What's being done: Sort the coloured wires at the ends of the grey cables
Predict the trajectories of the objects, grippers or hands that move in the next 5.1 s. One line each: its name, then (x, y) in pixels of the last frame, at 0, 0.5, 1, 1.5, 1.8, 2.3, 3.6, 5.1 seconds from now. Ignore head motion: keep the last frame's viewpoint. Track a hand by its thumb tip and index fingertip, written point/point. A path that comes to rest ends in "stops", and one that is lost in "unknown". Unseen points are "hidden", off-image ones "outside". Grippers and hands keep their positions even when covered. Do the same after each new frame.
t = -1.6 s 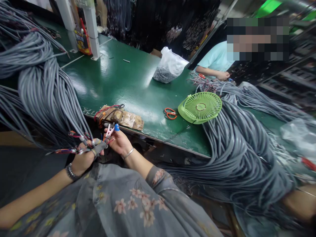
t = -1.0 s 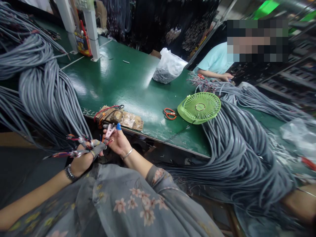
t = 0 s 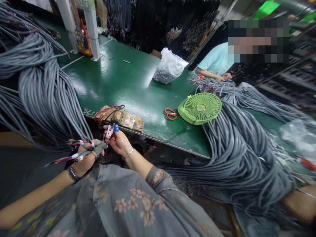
right hand: (113, 120)/(106, 129) (113, 119)/(107, 128) (110, 124)/(107, 129) (113, 120)/(105, 129) (111, 119)/(106, 128) (110, 134)/(106, 140) (102, 147)/(107, 147) (110, 122)/(104, 131)

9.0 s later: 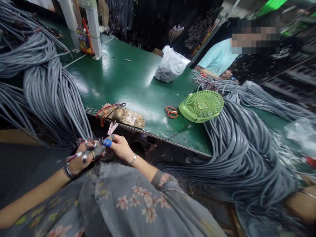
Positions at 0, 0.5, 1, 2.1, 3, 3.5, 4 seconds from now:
left hand: (105, 148)/(101, 155) (103, 145)/(103, 151) (108, 142)/(107, 150) (103, 146)/(100, 153) (108, 142)/(106, 149) (104, 144)/(104, 150) (107, 141)/(104, 149)
right hand: (101, 143)/(106, 144) (116, 122)/(110, 133) (114, 116)/(109, 125) (104, 142)/(109, 142) (114, 119)/(108, 126) stops

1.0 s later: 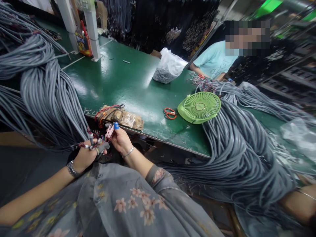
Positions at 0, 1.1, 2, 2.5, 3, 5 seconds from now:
left hand: (106, 144)/(106, 152) (102, 148)/(99, 156) (106, 144)/(104, 151) stops
right hand: (113, 118)/(108, 127) (103, 144)/(107, 144) (113, 120)/(107, 128) (111, 122)/(106, 129) (110, 121)/(107, 128) (116, 126)/(110, 134)

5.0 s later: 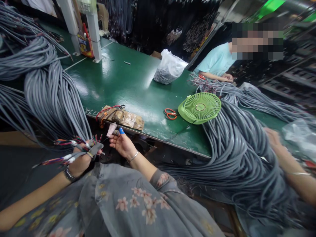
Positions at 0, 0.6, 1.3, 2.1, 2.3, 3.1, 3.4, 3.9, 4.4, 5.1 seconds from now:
bunch of grey cables with coloured wire ends: hidden (80, 142) (74, 143) (66, 150) (33, 153) (86, 149) (76, 142) (86, 144) (95, 148) (88, 145)
right hand: (117, 126)/(111, 134) (113, 145)/(112, 144) (91, 152)/(96, 148) (98, 152)/(100, 149) (101, 151)/(101, 148) (96, 153)/(95, 153) (95, 154)/(93, 154) (89, 158)/(97, 157) (103, 147)/(104, 145) (106, 142)/(108, 146)

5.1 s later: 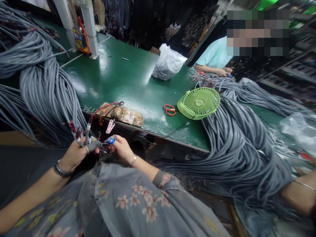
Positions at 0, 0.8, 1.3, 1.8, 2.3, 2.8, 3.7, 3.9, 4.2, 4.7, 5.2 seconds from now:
bunch of grey cables with coloured wire ends: (87, 142) (91, 143) (88, 140) (92, 138) (89, 143) (91, 140) (91, 139) (88, 146) (94, 148) (92, 144) (90, 142)
left hand: (102, 144)/(97, 150) (103, 147)/(101, 152) (107, 142)/(100, 150) (110, 141)/(103, 149) (106, 143)/(100, 154) (108, 140)/(103, 150) (104, 142)/(101, 151) (101, 144)/(99, 154) (102, 148)/(102, 154) (103, 147)/(101, 153) (103, 139)/(102, 147)
right hand: (105, 139)/(108, 143) (101, 139)/(107, 143) (111, 120)/(107, 131) (113, 115)/(106, 125) (113, 118)/(106, 127) (112, 118)/(106, 126) (117, 118)/(107, 126) (114, 121)/(106, 130) (105, 139)/(106, 140) (101, 140)/(107, 141) (111, 120)/(107, 131)

